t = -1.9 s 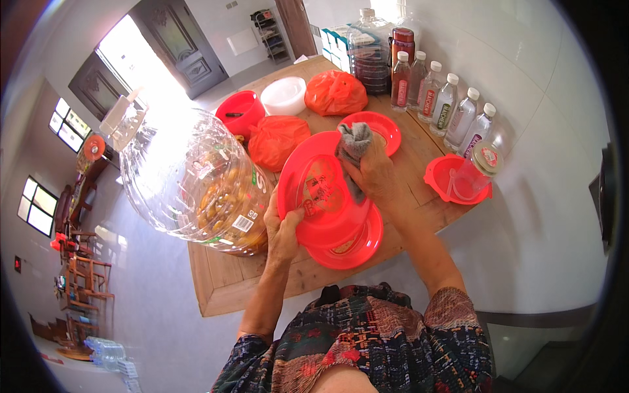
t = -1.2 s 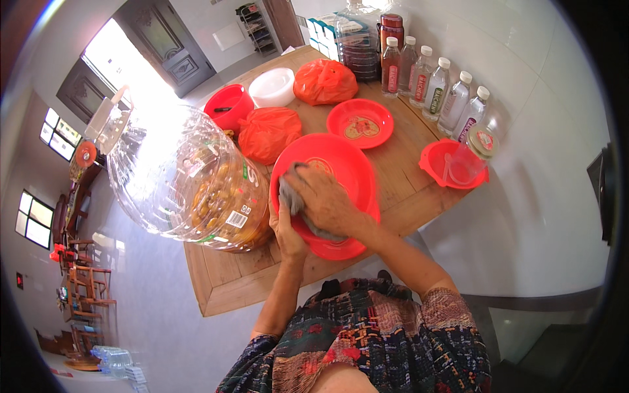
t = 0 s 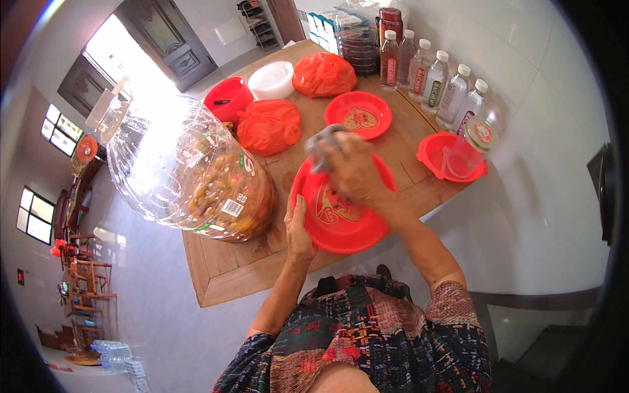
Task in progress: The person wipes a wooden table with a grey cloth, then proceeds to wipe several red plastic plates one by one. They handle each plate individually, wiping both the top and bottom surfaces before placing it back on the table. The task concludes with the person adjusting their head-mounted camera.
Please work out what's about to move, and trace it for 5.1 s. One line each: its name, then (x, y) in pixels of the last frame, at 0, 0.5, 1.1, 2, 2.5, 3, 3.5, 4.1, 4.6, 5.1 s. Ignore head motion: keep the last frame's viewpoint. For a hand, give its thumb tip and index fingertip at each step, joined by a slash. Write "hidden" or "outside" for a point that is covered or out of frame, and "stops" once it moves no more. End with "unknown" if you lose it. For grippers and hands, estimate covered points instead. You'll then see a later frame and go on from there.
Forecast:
grey cloth: (324, 145) (351, 145) (301, 176) (368, 199) (331, 163) (362, 119) (337, 125) (376, 124) (271, 194) (378, 129)
red plastic plate with heart design: (341, 201) (313, 180) (333, 169) (347, 179) (312, 191) (322, 170) (312, 184) (344, 187) (355, 166) (312, 173)
left hand: (298, 198)/(304, 181) (288, 192)/(279, 174) (287, 176)/(294, 160) (351, 223)/(346, 201) (338, 201)/(334, 190) (331, 207)/(327, 201) (327, 213)/(321, 204) (317, 227)/(323, 188) (323, 212)/(314, 197) (308, 213)/(298, 186)
right hand: (333, 164)/(325, 140) (350, 160)/(353, 132) (310, 197)/(302, 173) (382, 201)/(366, 185) (316, 184)/(336, 146) (345, 128)/(354, 114) (328, 142)/(334, 113) (367, 148)/(363, 123) (289, 203)/(278, 173) (364, 134)/(371, 117)

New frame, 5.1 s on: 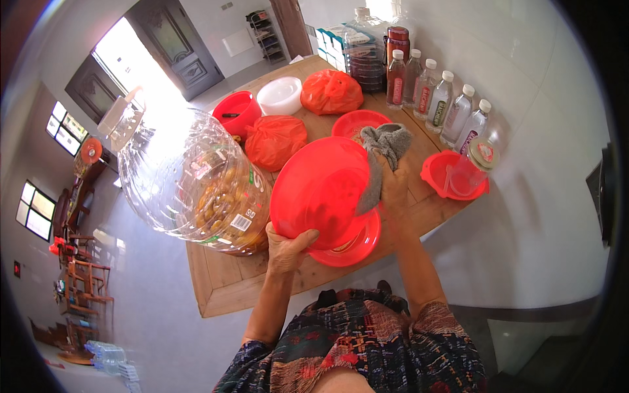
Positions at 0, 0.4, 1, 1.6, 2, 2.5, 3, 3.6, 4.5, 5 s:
grey cloth: (384, 149) (294, 228) (368, 163) (340, 197) (309, 201) (324, 166) (323, 179) (368, 207) (408, 167) (432, 189)
red plastic plate with heart design: (320, 192) (317, 183) (317, 197) (311, 193) (314, 223) (314, 216) (314, 221) (308, 195) (364, 218) (371, 175)
left hand: (316, 231)/(306, 204) (264, 210)/(292, 193) (268, 210)/(292, 194) (276, 208)/(296, 190) (273, 222)/(302, 200) (274, 230)/(310, 229) (302, 220)/(324, 223) (296, 211)/(314, 208) (342, 244)/(343, 234) (340, 208)/(314, 191)
right hand: (371, 155)/(378, 138) (301, 240)/(297, 219) (359, 172)/(365, 150) (338, 206)/(343, 173) (311, 215)/(302, 184) (318, 187)/(317, 162) (321, 193)/(316, 169) (358, 214)/(357, 199) (403, 176)/(400, 154) (409, 203)/(420, 179)

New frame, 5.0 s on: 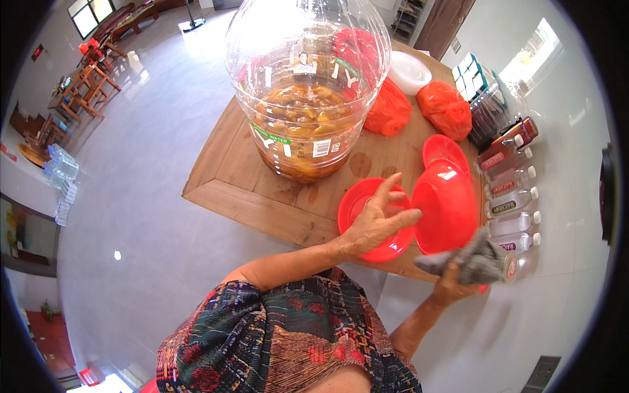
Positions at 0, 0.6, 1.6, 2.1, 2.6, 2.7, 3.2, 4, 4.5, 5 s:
grey cloth: (474, 261) (389, 202) (411, 183) (402, 242) (358, 258) (359, 255) (427, 246) (419, 240) (420, 241) (408, 214)
red plastic plate with heart design: (444, 208) (416, 214) (383, 226) (394, 201) (414, 194) (414, 191) (434, 157) (448, 167) stops
red plastic plate with heart design: (374, 220) (374, 220) (374, 220) (374, 220) (374, 220) (374, 220) (374, 220) (374, 220) (374, 220) (413, 224)
left hand: (416, 215)/(396, 177) (386, 191)/(395, 180) (382, 210)/(386, 185) (378, 204)/(379, 167) (374, 194)/(381, 190) (370, 182)/(377, 180) (407, 152)/(407, 148) (432, 154)/(418, 140) (365, 180)/(357, 170) (347, 193)/(348, 190)
right hand: (451, 256)/(471, 246) (377, 210)/(400, 184) (406, 193)/(421, 170) (400, 237)/(410, 227) (359, 248)/(371, 240) (351, 251)/(366, 238) (417, 250)/(436, 239) (408, 245)/(430, 233) (408, 247)/(431, 234) (398, 223)/(420, 207)

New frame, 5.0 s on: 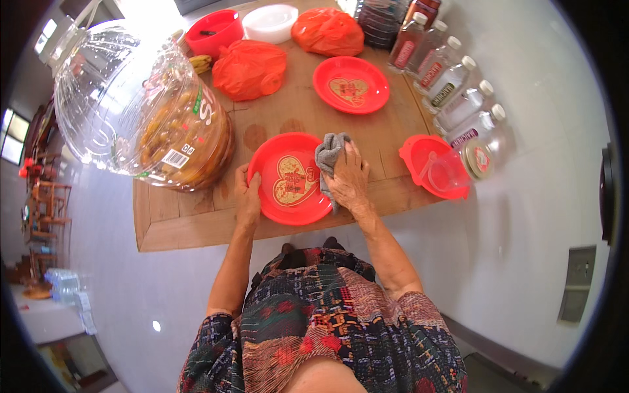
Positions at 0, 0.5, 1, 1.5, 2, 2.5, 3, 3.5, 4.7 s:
grey cloth: (331, 157) (283, 187) (302, 153) (279, 181) (264, 153) (270, 188) (316, 157) (312, 182) (347, 178)
red plastic plate with heart design: (293, 179) (306, 180) (302, 180) (301, 176) (303, 177) (309, 187) (310, 186) (310, 184) (306, 167)
left hand: (257, 172)/(259, 167) (258, 166)/(271, 167) (260, 166)/(272, 162) (257, 166)/(269, 165) (251, 164)/(269, 162) (256, 165)/(274, 168) (269, 166)/(281, 170) (265, 167)/(277, 174) (282, 181)/(274, 159)
right hand: (326, 172)/(340, 143) (284, 206)/(278, 183) (307, 164)/(302, 145) (288, 192)/(281, 171) (266, 172)/(265, 147) (277, 200)/(268, 178) (326, 166)/(322, 143) (315, 191)/(313, 168) (340, 188)/(362, 172)

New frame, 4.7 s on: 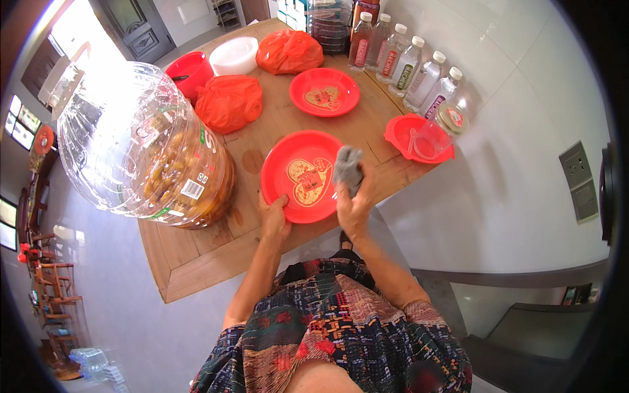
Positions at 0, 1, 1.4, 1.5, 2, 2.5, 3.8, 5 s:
grey cloth: (348, 169) (355, 132) (338, 141) (311, 156) (327, 129) (309, 142) (325, 152) (351, 160)
red plastic plate with heart design: (305, 177) (326, 192) (336, 201) (322, 206) (308, 191) (296, 193) (296, 175) (291, 174)
left hand: (288, 194)/(274, 178) (314, 208)/(320, 195) (325, 219)/(321, 182) (335, 227)/(327, 188) (326, 222)/(317, 215) (317, 219)/(312, 209) (295, 188)/(286, 171) (248, 178)/(267, 159)
right hand: (344, 179)/(359, 159) (349, 156)/(344, 114) (339, 161)/(331, 135) (320, 173)/(313, 143) (322, 130)/(321, 110) (303, 150)/(309, 121) (319, 153)/(324, 125) (346, 164)/(344, 148)

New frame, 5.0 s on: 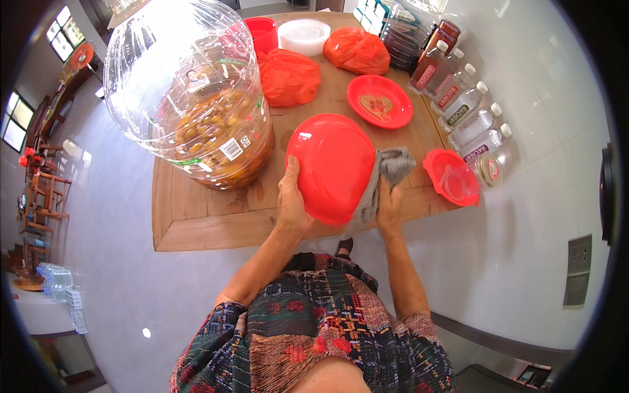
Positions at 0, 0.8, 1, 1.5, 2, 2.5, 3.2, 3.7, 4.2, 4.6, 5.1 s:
grey cloth: (387, 175) (379, 153) (395, 164) (400, 171) (328, 154) (355, 195) (344, 198) (380, 180) (348, 233) (361, 192) (389, 156)
red plastic plate with heart design: (331, 168) (350, 184) (343, 186) (342, 184) (346, 180) (332, 180) (329, 167) (316, 156) (330, 142) (364, 111) (375, 104)
left hand: (289, 158)/(312, 146) (361, 211)/(355, 199) (359, 223)/(366, 204) (311, 174)/(318, 170) (310, 176)/(310, 161) (299, 177)/(299, 159) (305, 176)/(292, 155) (294, 182)/(275, 155) (284, 143)/(286, 136) (331, 99)/(332, 107) (348, 91)/(340, 89)
right hand: (382, 177)/(384, 161) (376, 146)/(379, 133) (384, 164)/(389, 150) (385, 180)/(394, 157) (328, 174)/(331, 147) (370, 206)/(362, 189) (345, 221)/(344, 193) (375, 198)/(383, 178) (308, 216)/(298, 202) (370, 211)/(368, 185) (392, 172)/(398, 158)

